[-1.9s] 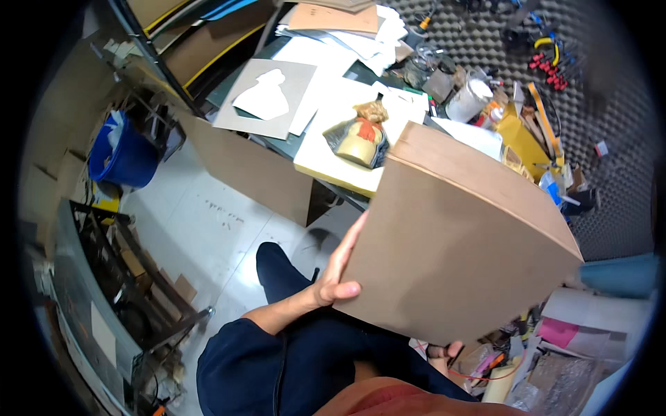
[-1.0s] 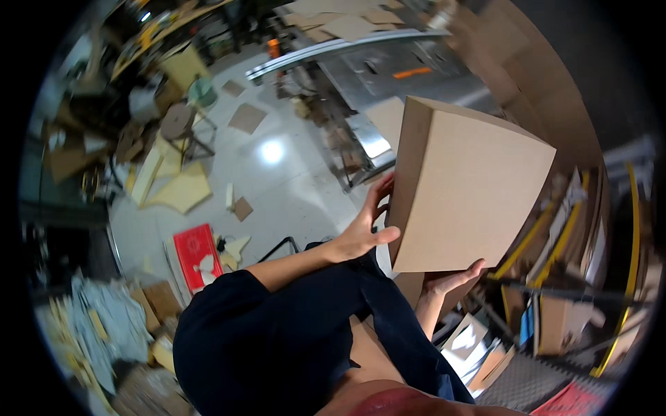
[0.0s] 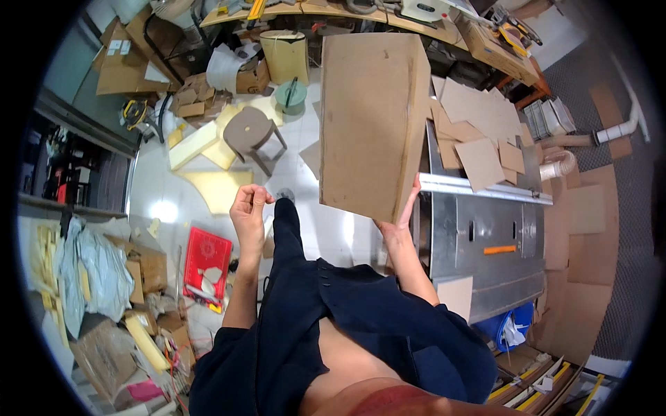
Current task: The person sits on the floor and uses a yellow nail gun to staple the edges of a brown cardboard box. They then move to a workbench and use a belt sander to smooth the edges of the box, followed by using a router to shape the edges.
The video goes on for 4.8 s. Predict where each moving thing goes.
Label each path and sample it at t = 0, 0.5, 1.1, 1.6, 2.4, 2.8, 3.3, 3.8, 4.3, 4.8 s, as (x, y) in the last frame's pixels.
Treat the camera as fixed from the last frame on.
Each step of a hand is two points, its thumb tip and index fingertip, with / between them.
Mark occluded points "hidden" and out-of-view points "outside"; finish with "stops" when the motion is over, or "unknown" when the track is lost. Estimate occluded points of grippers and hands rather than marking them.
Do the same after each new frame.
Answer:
brown cardboard box: (373, 125) (354, 55) (371, 2) outside (500, 1) outside outside outside outside outside
left hand: (261, 186)/(263, 189) (268, 31)/(267, 37) outside outside outside outside (478, 5)/outside (503, 12)/(495, 9) (516, 15)/(504, 9) (516, 1)/outside
right hand: (421, 174)/(392, 159) (379, 84)/(358, 74) (402, 31)/(390, 39) (459, 22)/(455, 34) (538, 19)/(533, 21) outside outside (553, 3)/(562, 11) (552, 10)/(553, 10) (518, 55)/(516, 54)

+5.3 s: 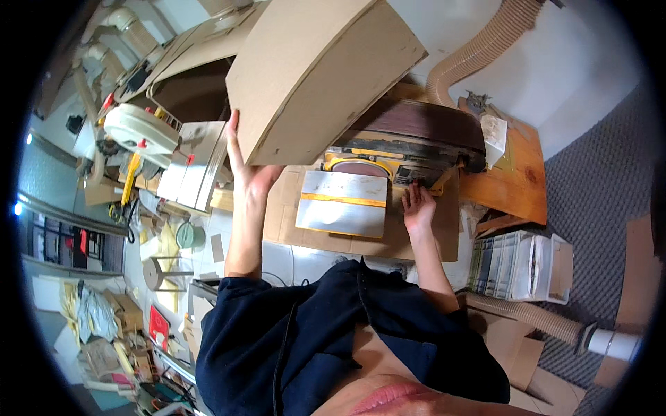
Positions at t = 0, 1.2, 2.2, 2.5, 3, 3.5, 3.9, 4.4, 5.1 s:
brown cardboard box: (312, 78) (404, 87) (405, 77) (397, 80) (400, 87) (445, 35) (485, 31) (458, 56) (465, 59)
left hand: (232, 114)/(265, 104) (355, 123)/(346, 99) (364, 120)/(356, 102) (357, 126)/(348, 108) (359, 148)/(349, 126) (361, 18)/outside (444, 30)/outside outside (453, 104)/(380, 40)
right hand: (424, 188)/(420, 183) (458, 139)/(450, 115) (451, 133)/(452, 116) (453, 134)/(451, 122) (454, 150)/(451, 127) (510, 88)/(465, 80) (501, 95)/(437, 82) (507, 126)/(445, 99) (495, 130)/(444, 98)

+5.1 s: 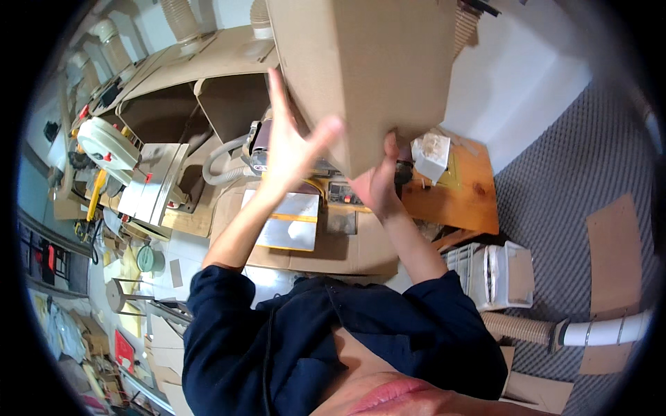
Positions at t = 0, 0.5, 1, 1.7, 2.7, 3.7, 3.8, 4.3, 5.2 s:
brown cardboard box: (362, 73) (332, 89) (330, 111) (336, 106) (338, 106) (412, 61) (408, 63) (361, 87) (335, 110)
left hand: (339, 111)/(287, 66) (285, 99)/(287, 78) (289, 144)/(289, 124) (293, 134)/(294, 115) (298, 150)/(298, 122) (376, 99)/(352, 38) (373, 85)/(350, 25) (311, 69)/(289, 43) (277, 135)/(274, 108)
right hand: (397, 133)/(356, 113) (406, 112)/(393, 89) (378, 148)/(380, 119) (375, 146)/(381, 126) (381, 158)/(387, 131) (441, 114)/(405, 101) (428, 116)/(394, 105) (413, 126)/(375, 119) (392, 145)/(389, 126)

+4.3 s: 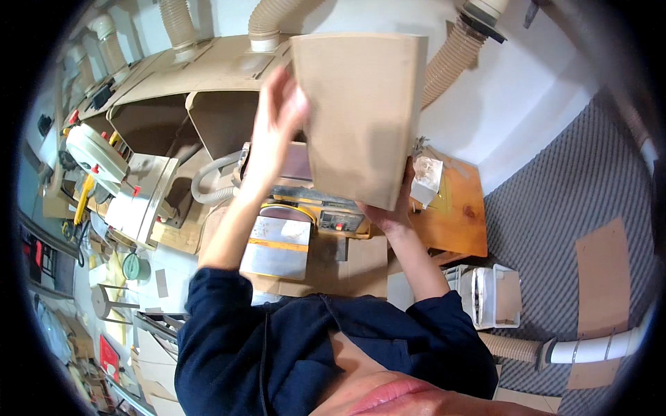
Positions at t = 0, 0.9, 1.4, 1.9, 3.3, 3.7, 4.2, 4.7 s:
brown cardboard box: (359, 116) (330, 138) (323, 131) (337, 141) (370, 125) (388, 98) (370, 94) (334, 94)
left hand: (310, 103)/(287, 68) (269, 165)/(267, 132) (272, 166)/(272, 138) (285, 171)/(280, 143) (275, 111)/(294, 85) (351, 109)/(333, 61) (350, 149)/(302, 99) (241, 84)/(280, 94)
right hand: (411, 160)/(371, 151) (386, 176)/(384, 155) (371, 178)/(372, 160) (384, 176)/(381, 168) (431, 175)/(412, 164) (430, 155)/(379, 135) (398, 156)/(356, 137) (460, 111)/(408, 101)

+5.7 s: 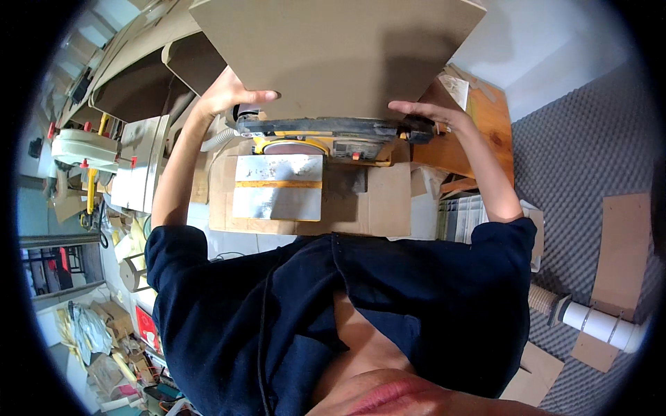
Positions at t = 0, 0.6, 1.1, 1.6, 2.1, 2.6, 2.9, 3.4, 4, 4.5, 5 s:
brown cardboard box: (335, 54) (339, 54) (351, 55) (350, 51) (337, 83) (501, 91) (522, 130) (545, 170) (557, 171) (537, 158) (508, 144)
left hand: (273, 98)/(273, 63) (283, 94)/(278, 54) (292, 104)/(289, 55) (290, 113)/(284, 57) (285, 160)/(277, 100) (360, 158)/(367, 164) (350, 147)/(358, 151) (344, 150)/(349, 152) (320, 152)/(326, 153) (452, 117)/(450, 118) (216, 9)/(200, 23)
right hand: (393, 110)/(398, 56) (393, 108)/(390, 77) (412, 94)/(397, 111) (394, 111)/(396, 89) (410, 158)/(410, 99) (540, 174)/(513, 139) (541, 198)/(510, 155) (540, 212)/(514, 178) (566, 209)/(547, 185) (538, 179)/(556, 176) (511, 164)/(531, 156)

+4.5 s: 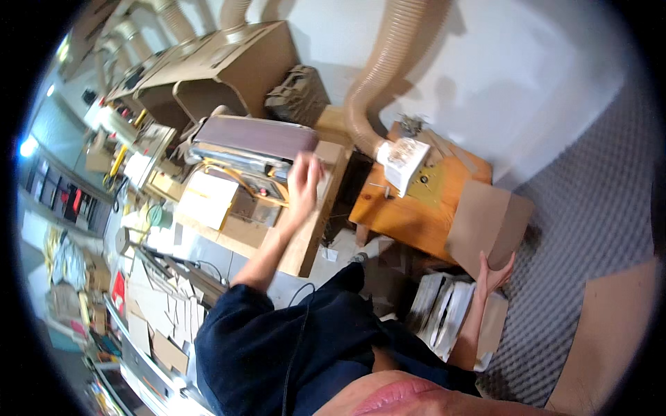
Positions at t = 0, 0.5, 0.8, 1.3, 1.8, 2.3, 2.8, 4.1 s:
brown cardboard box: (489, 229) (465, 215) (467, 215) (466, 215) (465, 209) (463, 220) (476, 196) (465, 188)
left hand: (315, 161)/(317, 163) (219, 63)/(210, 71) (226, 57)/(217, 64) outside outside (392, 255)/(394, 259) (398, 238)/(402, 238) (446, 160)/(443, 148)
right hand: (485, 254)/(515, 253) (463, 238)/(492, 230) (461, 233)/(490, 227) (458, 234)/(488, 229) (457, 223)/(489, 219) (435, 254)/(461, 254) (468, 223)/(481, 222) (479, 202)/(495, 197)

